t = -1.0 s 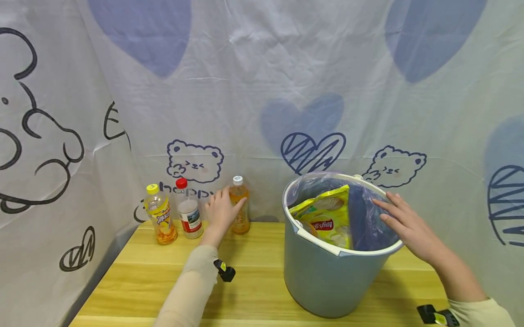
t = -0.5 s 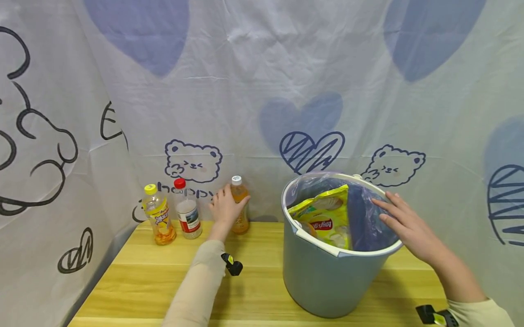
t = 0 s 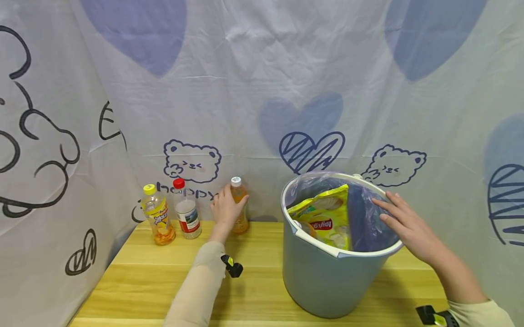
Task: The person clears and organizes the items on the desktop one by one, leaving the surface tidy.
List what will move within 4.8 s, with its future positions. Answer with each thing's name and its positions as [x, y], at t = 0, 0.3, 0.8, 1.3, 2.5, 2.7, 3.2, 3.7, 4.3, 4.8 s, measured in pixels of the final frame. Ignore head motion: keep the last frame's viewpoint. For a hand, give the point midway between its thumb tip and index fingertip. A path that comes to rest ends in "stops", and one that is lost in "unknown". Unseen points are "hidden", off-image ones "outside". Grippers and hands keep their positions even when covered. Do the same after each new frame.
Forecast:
white-capped bottle with orange label: [239, 206] [240, 208] [240, 210] [241, 214] [242, 209] [242, 206] [242, 199] [243, 185] [252, 166] [271, 170]
left hand: [239, 189] [240, 191] [240, 196] [241, 202] [243, 201] [243, 198] [242, 189] [239, 177] [242, 162] [255, 168]

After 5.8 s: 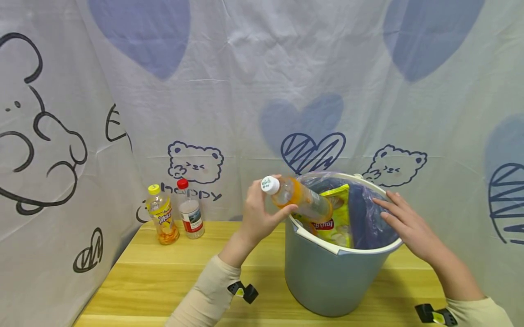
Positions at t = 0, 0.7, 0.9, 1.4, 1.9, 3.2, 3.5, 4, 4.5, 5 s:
white-capped bottle with orange label: [300, 199] [309, 206] [310, 207] [314, 208] [332, 243] stops
left hand: [284, 190] [294, 199] [298, 201] [299, 201] [298, 201] [267, 216] [255, 221] [233, 218] [216, 210] [198, 196]

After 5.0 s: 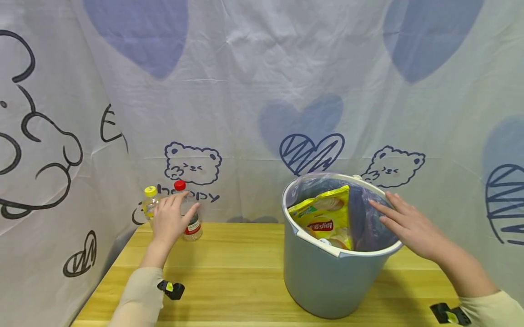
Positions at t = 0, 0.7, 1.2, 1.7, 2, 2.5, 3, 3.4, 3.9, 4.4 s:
red-capped clear water bottle: [188, 212] [188, 212] [188, 211] [191, 211] [192, 213] [196, 216] [202, 217] [208, 219] [215, 214] [223, 205]
left hand: [196, 197] [185, 184] [187, 185] [190, 190] [191, 193] [197, 198] [207, 202] [213, 205] [221, 201] [228, 192]

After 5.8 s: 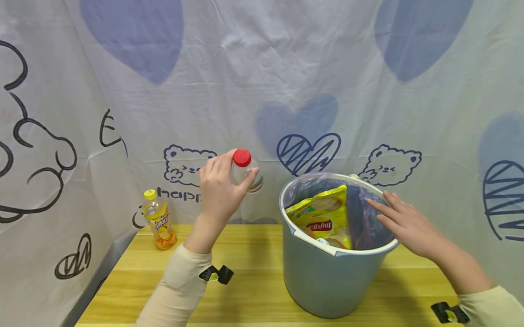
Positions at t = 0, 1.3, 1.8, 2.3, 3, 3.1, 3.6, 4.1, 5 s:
red-capped clear water bottle: [247, 174] [289, 187] [294, 200] [305, 207] [313, 218] [312, 218] [321, 225] stops
left hand: [248, 161] [276, 181] [278, 192] [288, 200] [292, 208] [292, 209] [282, 209] [269, 215] [218, 217]

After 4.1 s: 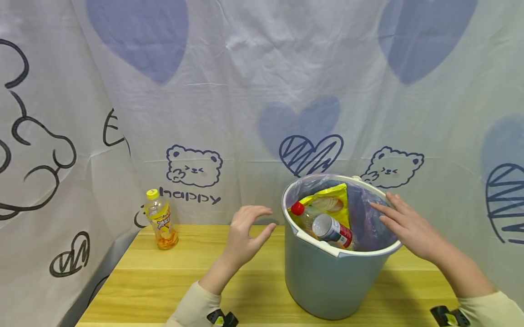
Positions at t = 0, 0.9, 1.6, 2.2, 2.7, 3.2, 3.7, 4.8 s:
left hand: [271, 216] [220, 217] [195, 220] [173, 224] [161, 213] [158, 201] [162, 200] [167, 209]

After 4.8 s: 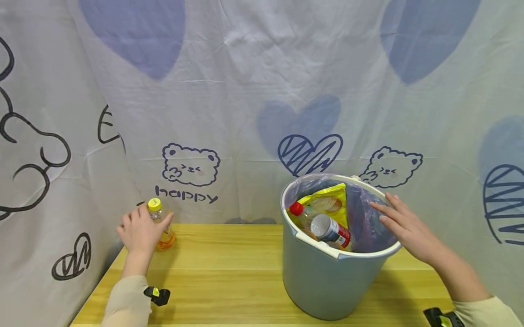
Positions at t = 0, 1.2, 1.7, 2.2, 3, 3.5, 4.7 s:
yellow-capped bottle with yellow label: [161, 225] [180, 227] [189, 224] [193, 217] [203, 206] [213, 202] [232, 186]
left hand: [163, 208] [183, 214] [190, 211] [193, 207] [199, 196] [208, 193] [224, 179]

